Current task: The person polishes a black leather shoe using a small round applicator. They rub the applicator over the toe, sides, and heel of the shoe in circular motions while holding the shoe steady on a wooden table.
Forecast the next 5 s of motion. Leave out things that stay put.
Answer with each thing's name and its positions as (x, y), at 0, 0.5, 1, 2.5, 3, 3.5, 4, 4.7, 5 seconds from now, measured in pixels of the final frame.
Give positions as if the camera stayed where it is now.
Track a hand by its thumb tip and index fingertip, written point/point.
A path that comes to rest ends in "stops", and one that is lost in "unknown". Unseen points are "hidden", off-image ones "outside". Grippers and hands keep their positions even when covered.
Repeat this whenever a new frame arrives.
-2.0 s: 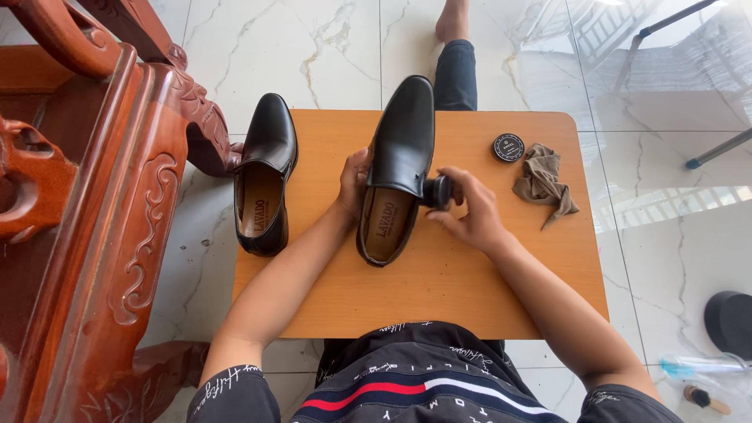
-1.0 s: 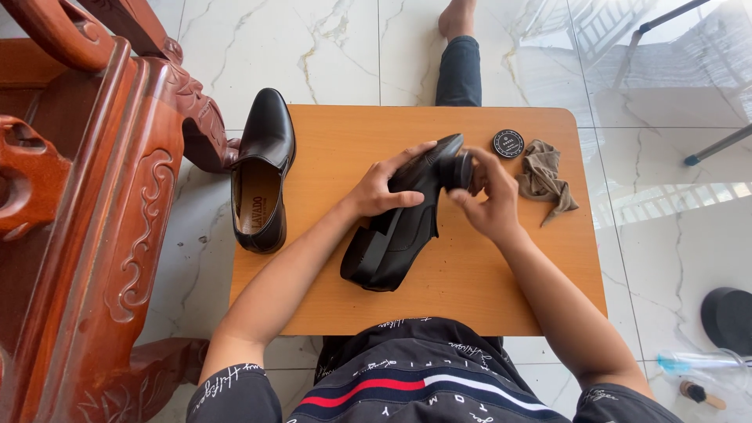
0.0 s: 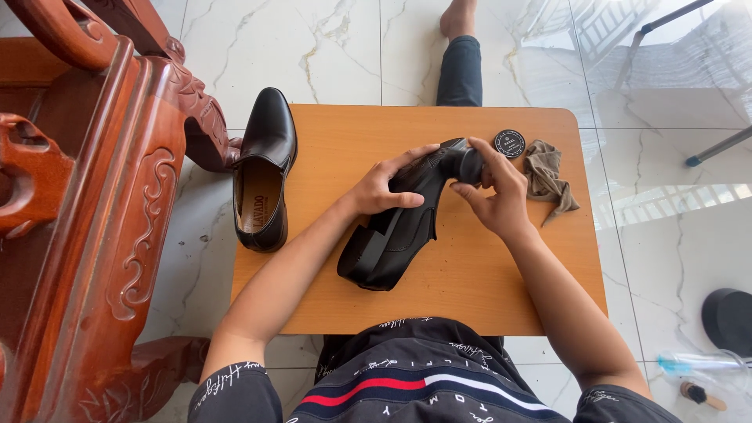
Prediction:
small black polishing brush: (466, 166) (468, 167) (470, 170) (467, 171) (458, 187) (447, 197) (446, 200) (470, 172) (444, 200)
right hand: (447, 191)/(469, 143) (449, 188)/(471, 142) (445, 196)/(470, 149) (444, 195)/(466, 149) (436, 220)/(459, 159) (428, 221)/(450, 171) (426, 233)/(442, 177) (443, 197)/(482, 146) (424, 235)/(451, 175)

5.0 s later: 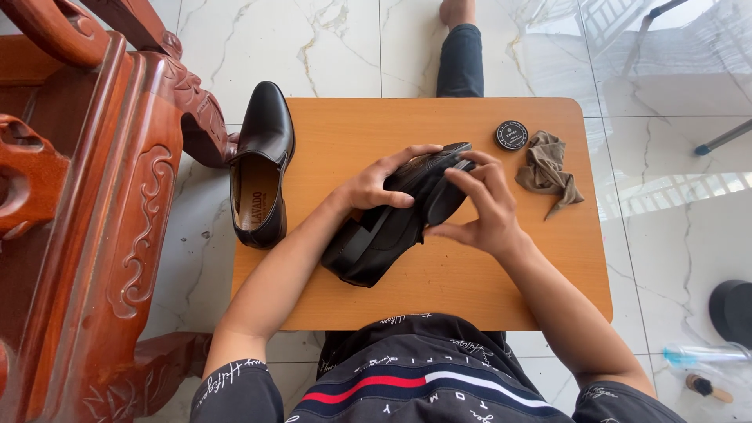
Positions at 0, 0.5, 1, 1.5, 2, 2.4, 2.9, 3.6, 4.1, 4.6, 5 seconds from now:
small black polishing brush: (444, 196) (453, 185) (450, 190) (428, 217) (419, 230) (417, 233) (424, 225) (411, 250) stops
left hand: (409, 207)/(440, 150) (419, 199)/(438, 147) (422, 195)/(435, 143) (426, 186)/(423, 134) (427, 187)/(426, 135) (428, 188)/(427, 137) (428, 188)/(425, 137) stops
right hand: (424, 232)/(451, 171) (427, 224)/(454, 163) (426, 226)/(453, 165) (415, 247)/(430, 186) (410, 262)/(417, 202) (409, 266)/(415, 207) (409, 259)/(418, 202) (402, 276)/(409, 218) (403, 288)/(404, 228) stops

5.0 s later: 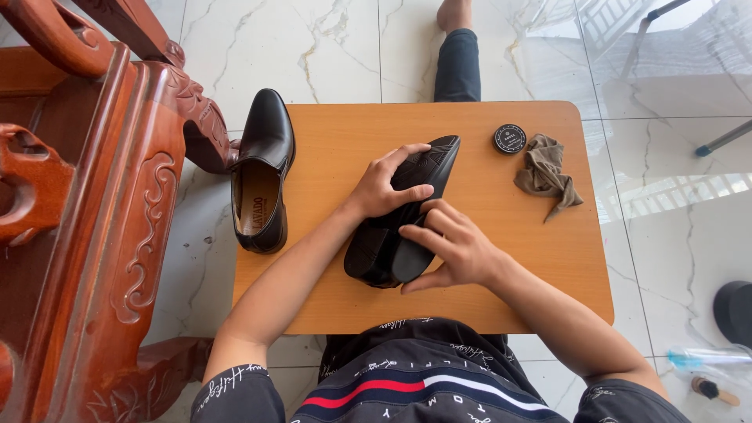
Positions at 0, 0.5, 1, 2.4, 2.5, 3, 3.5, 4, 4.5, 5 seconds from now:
small black polishing brush: (411, 255) (419, 240) (425, 230) (418, 229) (410, 246) (416, 239) (425, 225) (439, 204) (437, 207) (430, 218)
right hand: (405, 288)/(406, 228) (408, 277)/(413, 220) (409, 269)/(418, 211) (410, 265)/(419, 201) (405, 278)/(409, 217) (408, 265)/(414, 213) (413, 258)/(420, 203) (420, 234)/(441, 181) (420, 234)/(443, 179) (417, 240)/(436, 184)

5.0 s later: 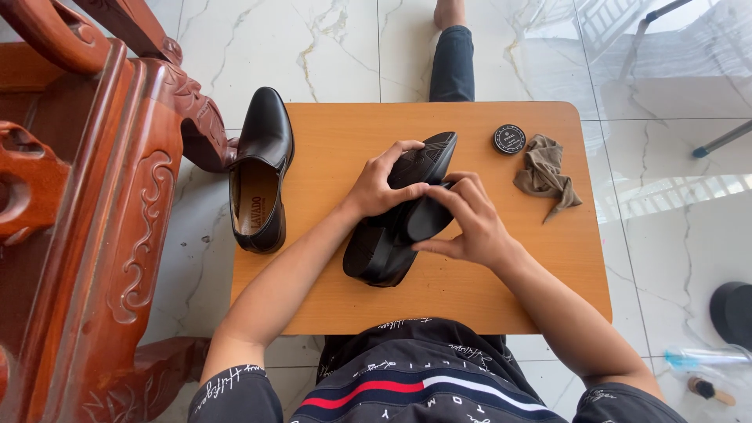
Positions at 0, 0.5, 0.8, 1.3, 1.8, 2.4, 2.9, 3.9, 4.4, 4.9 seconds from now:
black leather shoe: (396, 213) (396, 212) (396, 212) (392, 212) (392, 214) (395, 211) (396, 212) (393, 211) (388, 224) (410, 229)
small black polishing brush: (428, 216) (435, 207) (448, 188) (429, 208) (430, 207) (445, 185) (432, 210) (460, 159) (445, 179) (446, 186)
left hand: (425, 189)/(420, 144) (422, 190)/(420, 146) (420, 191)/(419, 145) (418, 189)/(418, 145) (417, 190)/(417, 146) (418, 187)/(416, 143) (417, 188)/(416, 144) (414, 188)/(415, 144) (399, 194)/(418, 146) (413, 207)/(433, 140)
right hand: (415, 239)/(433, 182) (420, 233)/(439, 177) (428, 213)/(456, 161) (416, 230)/(440, 173) (417, 236)/(438, 177) (426, 217)/(453, 162) (420, 239)/(439, 179) (437, 187)/(464, 141) (430, 202)/(456, 153) (435, 198)/(453, 156)

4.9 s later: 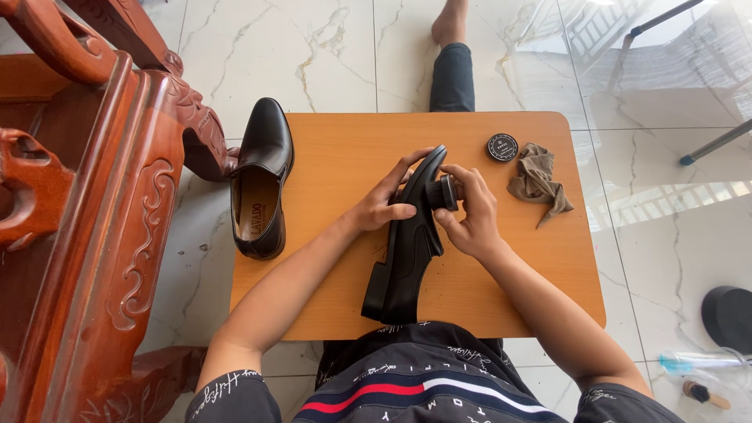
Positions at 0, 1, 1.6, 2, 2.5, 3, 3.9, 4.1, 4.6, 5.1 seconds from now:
black leather shoe: (408, 235) (406, 237) (401, 241) (403, 241) (393, 236) (392, 234) (384, 235) stops
small black polishing brush: (443, 193) (451, 175) (445, 182) (453, 171) (432, 197) (433, 184) (424, 202) (437, 182) (443, 172) (420, 206)
left hand: (411, 213)/(430, 149) (409, 215)/(431, 150) (403, 222)/(434, 156) (402, 221)/(434, 155) (389, 209)/(426, 158) (391, 202)/(421, 152) (391, 196)/(421, 170) stops
right hand: (433, 205)/(450, 165) (439, 201)/(459, 156) (439, 203)/(459, 158) (445, 188)/(461, 151) (422, 222)/(446, 171) (427, 208)/(441, 162) (423, 217)/(440, 181) (425, 209)/(444, 173) (435, 192)/(453, 160) (418, 217)/(433, 175)

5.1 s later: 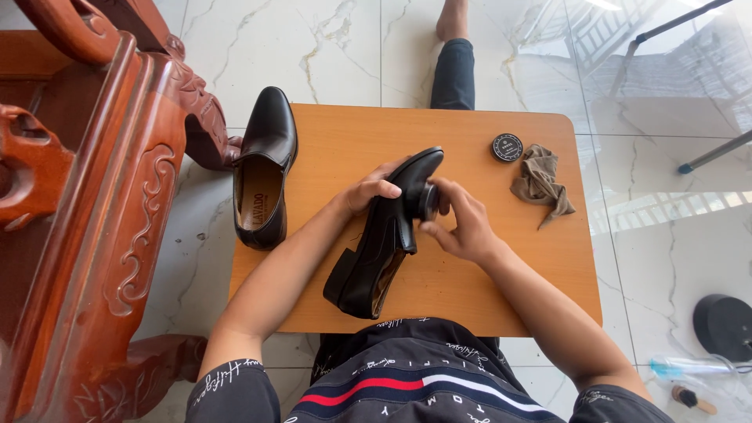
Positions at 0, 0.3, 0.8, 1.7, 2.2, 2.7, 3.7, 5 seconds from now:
black leather shoe: (383, 231) (382, 235) (389, 232) (381, 229) (394, 232) (389, 238) (391, 241) (388, 216)
small black polishing brush: (425, 201) (447, 174) (437, 187) (428, 196) (436, 199) (432, 220) (448, 192) (372, 249)
left hand: (393, 193)/(427, 162) (397, 196)/(432, 163) (401, 190)/(434, 161) (398, 179)/(430, 166) (408, 172)/(436, 153) (420, 183)/(442, 161) (426, 181)/(442, 161) (416, 164)/(432, 143)
right hand: (423, 212)/(440, 170) (440, 189)/(462, 154) (439, 200)/(453, 161) (425, 225)/(433, 177) (429, 214)/(447, 170) (426, 231)/(435, 194) (430, 225)/(443, 176) (367, 285)/(354, 237)

